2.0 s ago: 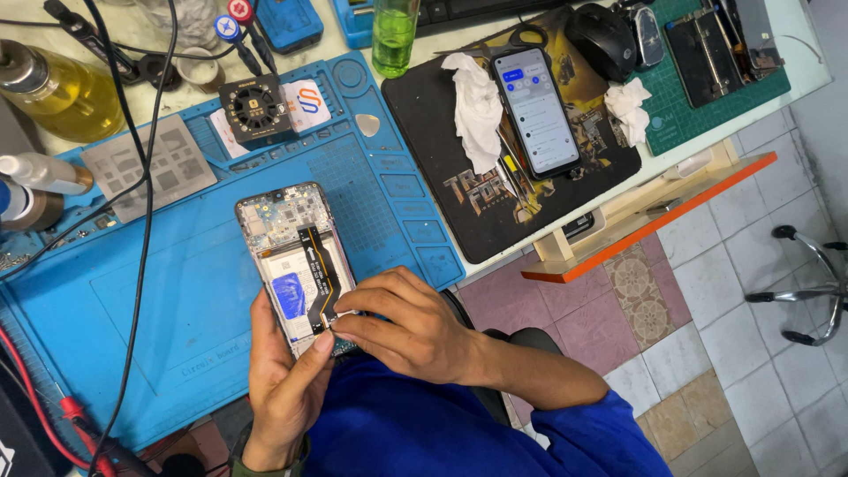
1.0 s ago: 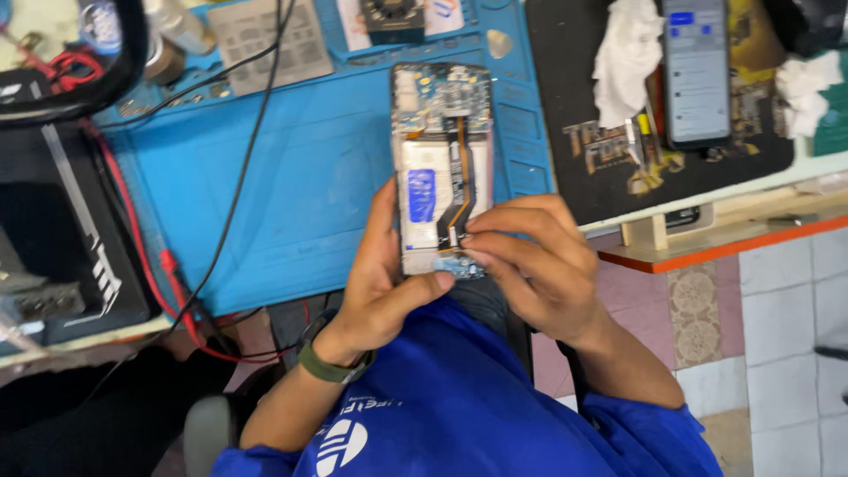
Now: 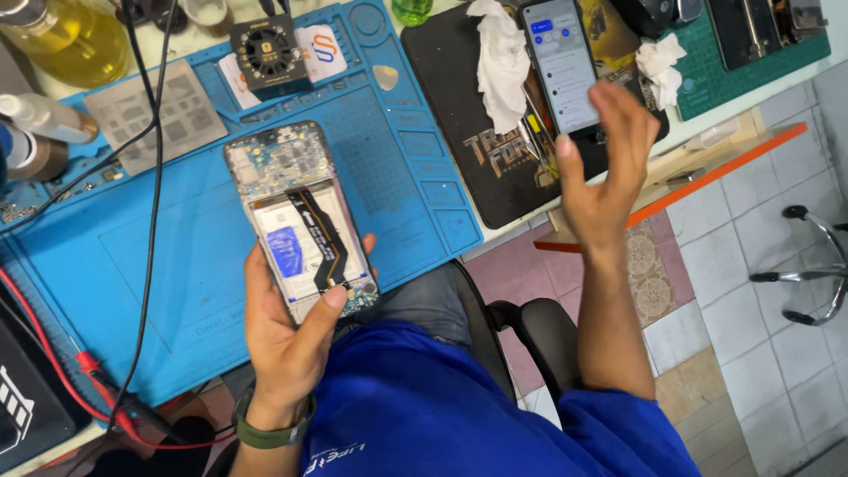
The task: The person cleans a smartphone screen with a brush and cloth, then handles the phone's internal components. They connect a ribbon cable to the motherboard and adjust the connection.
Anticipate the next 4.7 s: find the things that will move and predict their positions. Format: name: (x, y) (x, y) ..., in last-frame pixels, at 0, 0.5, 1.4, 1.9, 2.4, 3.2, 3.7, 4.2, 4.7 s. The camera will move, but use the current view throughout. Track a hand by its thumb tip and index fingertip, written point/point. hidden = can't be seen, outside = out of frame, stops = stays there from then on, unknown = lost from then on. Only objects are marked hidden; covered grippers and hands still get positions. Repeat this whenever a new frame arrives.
opened smartphone with exposed battery and board: (301, 221) (292, 233) (309, 229) (253, 229) (220, 255) (306, 213) (301, 214) (303, 217) (312, 216)
black ribbon cable: (323, 240) (309, 242) (331, 236) (271, 225) (234, 242) (300, 221) (301, 223) (329, 220) (340, 220)
left hand: (340, 290)/(292, 220) (327, 289)/(282, 227) (346, 284)/(305, 221) (298, 277)/(236, 213) (272, 303)/(208, 243) (327, 279)/(287, 207) (319, 271)/(285, 220) (330, 272)/(293, 232) (343, 283)/(297, 228)
right hand: (547, 148)/(569, 107) (570, 132)/(600, 102) (575, 105)/(613, 47) unknown

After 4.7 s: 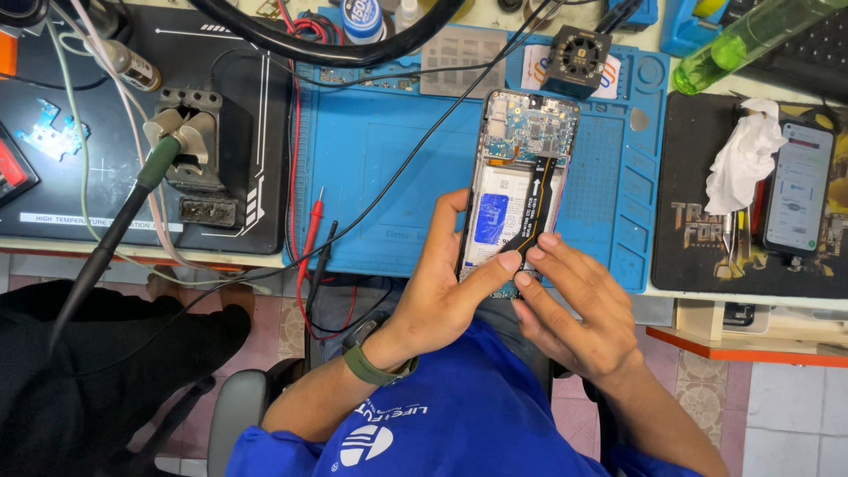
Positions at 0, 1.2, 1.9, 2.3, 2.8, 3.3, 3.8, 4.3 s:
opened smartphone with exposed battery and board: (518, 193) (493, 178) (507, 183) (502, 179) (502, 178) (504, 184) (514, 187) (514, 186)
black ribbon cable: (535, 209) (514, 188) (543, 203) (540, 200) (538, 195) (537, 202) (542, 208) (542, 208)
left hand: (511, 260)/(495, 197) (491, 270)/(469, 177) (503, 286)/(480, 183) (503, 278)/(478, 181) (501, 267)/(481, 177) (499, 274)/(485, 179) stops
right hand: (516, 294)/(522, 275) (519, 254)/(530, 246) (531, 281)/(529, 267) (523, 285)/(524, 266) (522, 291)/(523, 266) (525, 294)/(524, 271) (529, 295)/(528, 274) (525, 297)/(527, 278)

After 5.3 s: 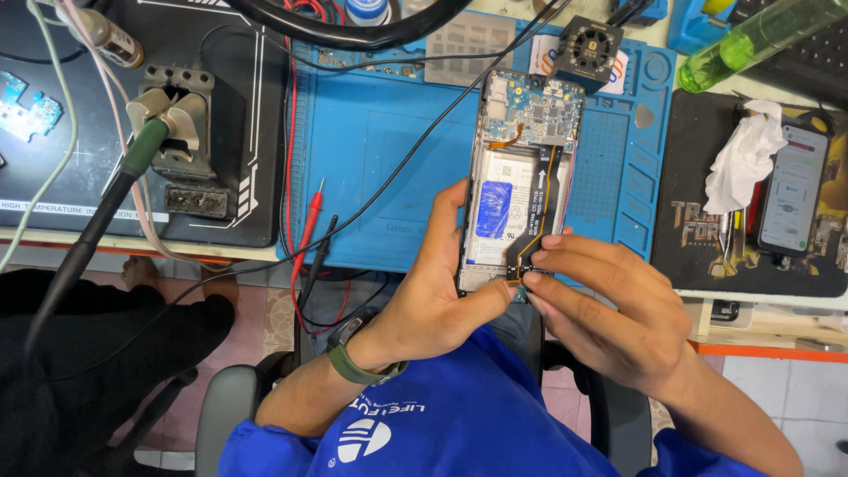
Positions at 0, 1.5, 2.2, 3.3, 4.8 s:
black ribbon cable: (542, 208) (550, 213) (553, 215) (551, 219) (554, 194)
left hand: (508, 287)/(495, 179) (509, 291)/(496, 184) (511, 288)/(496, 185) (507, 293)/(498, 188) (522, 267)/(517, 172)
right hand: (536, 293)/(535, 272) (535, 301)/(534, 284) (526, 306)/(532, 286) (523, 307)/(534, 291) (553, 310)/(559, 260)

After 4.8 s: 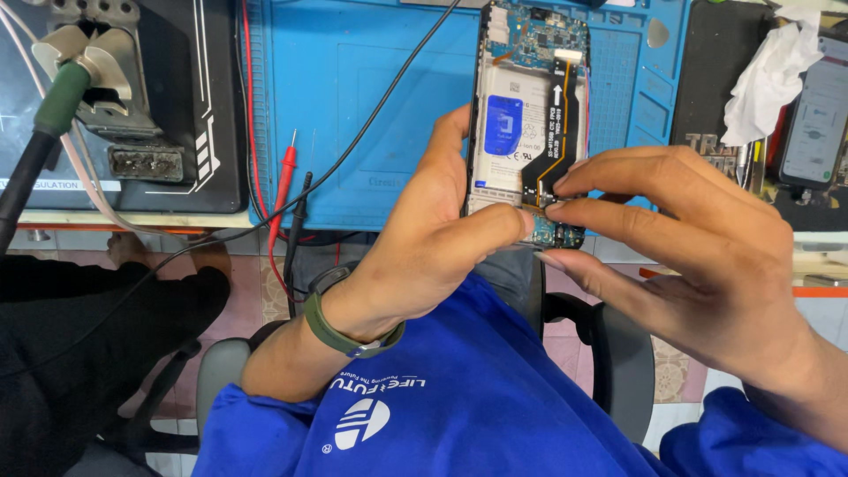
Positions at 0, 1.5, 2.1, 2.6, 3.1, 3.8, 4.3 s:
opened smartphone with exposed battery and board: (530, 126) (530, 104) (569, 115) (549, 121) (541, 126) (530, 125) (487, 123)
black ribbon cable: (556, 130) (560, 124) (597, 148) (578, 148) (562, 153) (550, 155) (508, 143)
left hand: (521, 217)/(513, 109) (514, 215)/(505, 91) (531, 263)/(531, 104) (518, 230)/(509, 110) (514, 238)/(495, 114) (502, 235)/(470, 105) (485, 219)/(455, 100)
right hand: (556, 262)/(563, 206) (529, 243)/(551, 208) (541, 267)/(558, 238) (529, 270)/(547, 236) (528, 271)/(540, 245) (523, 259)/(525, 240) (502, 236)/(507, 215)

